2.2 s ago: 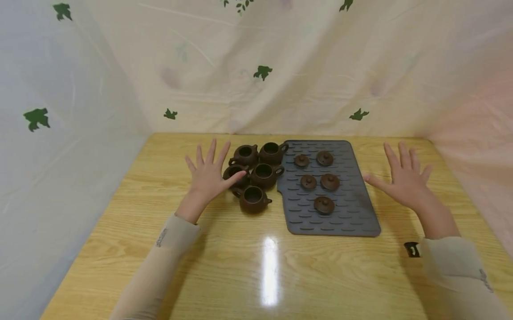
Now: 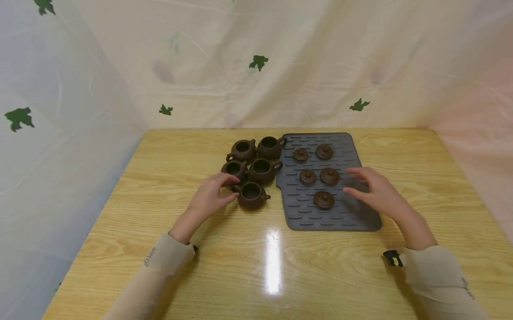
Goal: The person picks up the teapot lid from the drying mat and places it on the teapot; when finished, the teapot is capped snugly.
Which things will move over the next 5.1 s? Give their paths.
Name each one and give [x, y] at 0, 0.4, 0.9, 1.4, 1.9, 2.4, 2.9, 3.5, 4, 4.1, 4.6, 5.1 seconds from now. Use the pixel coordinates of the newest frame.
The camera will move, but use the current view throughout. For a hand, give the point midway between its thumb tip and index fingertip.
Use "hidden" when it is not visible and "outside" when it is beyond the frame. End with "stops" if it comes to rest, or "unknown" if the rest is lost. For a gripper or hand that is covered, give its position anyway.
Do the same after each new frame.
brown clay teapot lid: [324, 199] [324, 199] [324, 199] [322, 200] [321, 198] [315, 194] [304, 190] [285, 188] [269, 185] [266, 186] [254, 189] [252, 190]
right hand: [345, 180] [338, 187] [330, 192] [325, 197] [323, 196] [315, 192] [306, 189] [287, 187] [271, 184] [268, 184] [257, 185] [253, 187]

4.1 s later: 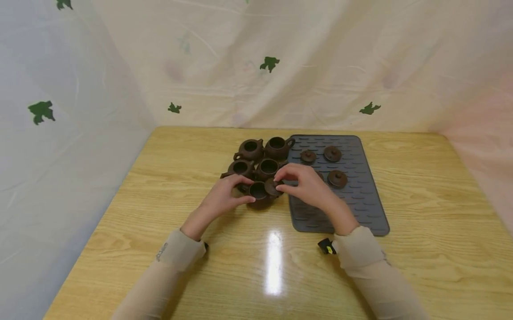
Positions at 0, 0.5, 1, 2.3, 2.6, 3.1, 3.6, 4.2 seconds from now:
brown clay teapot lid: [273, 187] [261, 189] stops
left hand: [255, 191] [254, 191] [254, 191] [251, 182] [247, 174] [242, 169] stops
right hand: [275, 185] [264, 186] [260, 187] [272, 184] [283, 180] [298, 175] [307, 173] [314, 175]

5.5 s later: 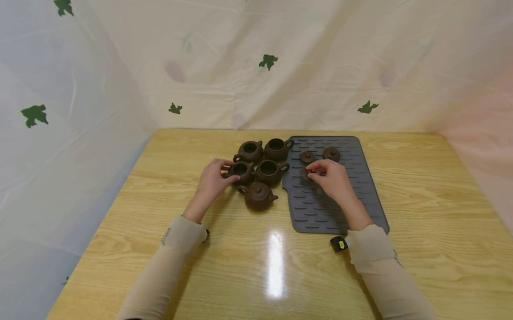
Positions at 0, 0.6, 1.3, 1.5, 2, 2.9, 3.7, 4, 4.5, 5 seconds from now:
brown clay teapot lid: [308, 173] [296, 169] [277, 166] [272, 165] [258, 164] [240, 167] stops
right hand: [308, 172] [296, 168] [279, 164] [274, 163] [261, 162] [241, 163] [238, 165] [238, 165] [239, 164] [248, 159]

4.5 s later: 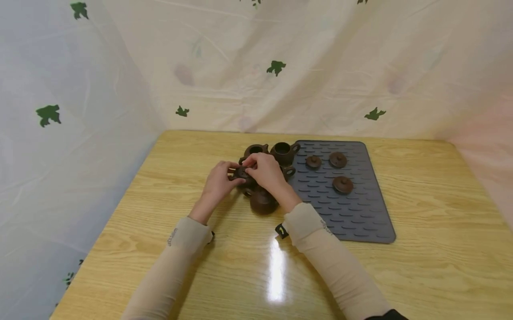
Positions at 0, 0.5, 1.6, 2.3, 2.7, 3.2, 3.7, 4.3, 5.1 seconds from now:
brown clay teapot lid: [342, 185] [342, 185] [342, 185] [342, 185] [342, 185] [342, 185] [341, 186] [341, 186] [329, 181]
left hand: [242, 173] [244, 170] [260, 163] [269, 166] [271, 169] unknown
right hand: [245, 167] [254, 162] [294, 159] [324, 162] [336, 166] [344, 172] [345, 179] [343, 181] [331, 176]

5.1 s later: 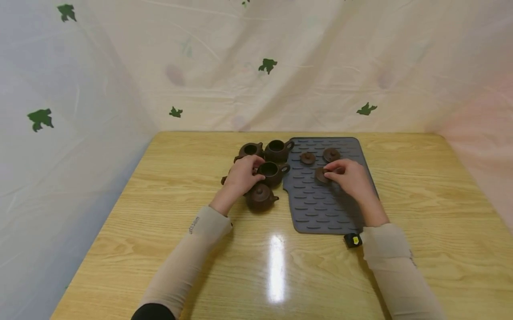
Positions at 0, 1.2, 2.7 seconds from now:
brown clay teapot lid: [324, 175] [294, 164] [268, 167]
right hand: [326, 171] [297, 162] [270, 165]

